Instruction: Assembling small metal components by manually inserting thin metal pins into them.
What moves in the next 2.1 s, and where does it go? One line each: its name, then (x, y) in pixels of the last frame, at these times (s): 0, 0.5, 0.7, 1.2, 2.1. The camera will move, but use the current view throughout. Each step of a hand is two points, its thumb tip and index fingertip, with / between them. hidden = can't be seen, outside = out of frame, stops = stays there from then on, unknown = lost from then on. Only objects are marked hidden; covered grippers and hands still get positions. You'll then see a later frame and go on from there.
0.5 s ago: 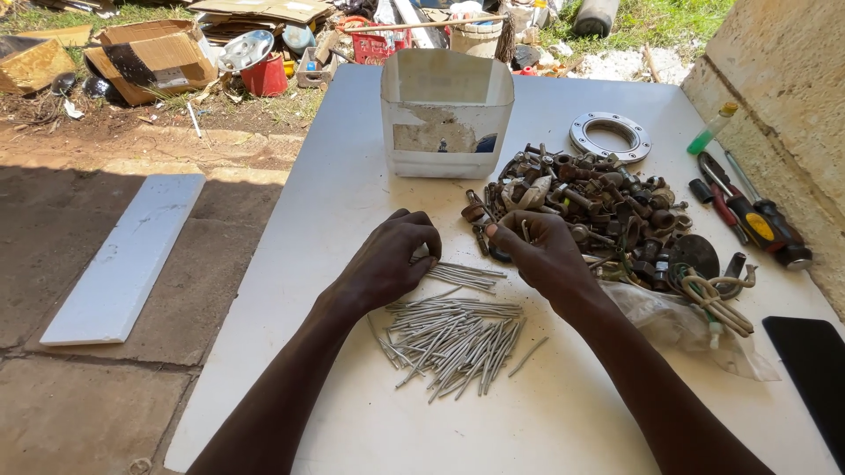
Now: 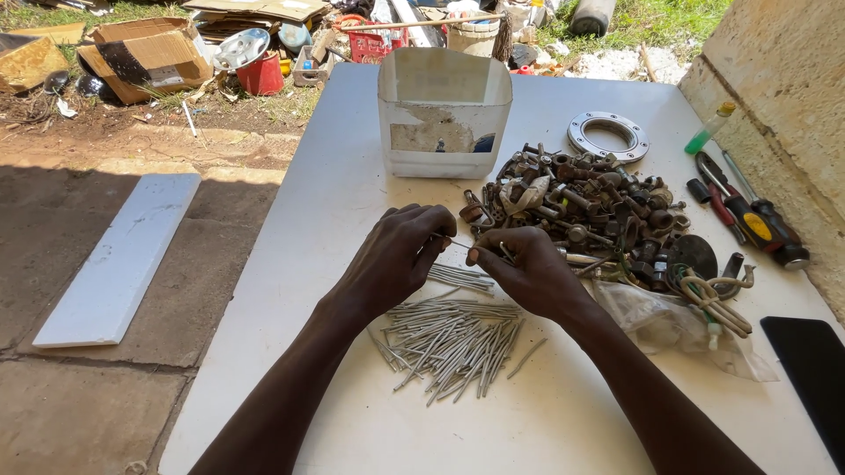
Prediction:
thin silver metal wire pin: (466, 247) (467, 243) (468, 242) (473, 227) (486, 238)
left hand: (445, 240)/(456, 238) (456, 242)/(450, 255) (463, 248)/(450, 266) (455, 216)/(476, 234) (501, 247)/(516, 204)
right hand: (474, 245)/(465, 263) (476, 239)/(477, 263) (476, 239)/(485, 263) (494, 223)/(492, 240) (494, 236)/(491, 252)

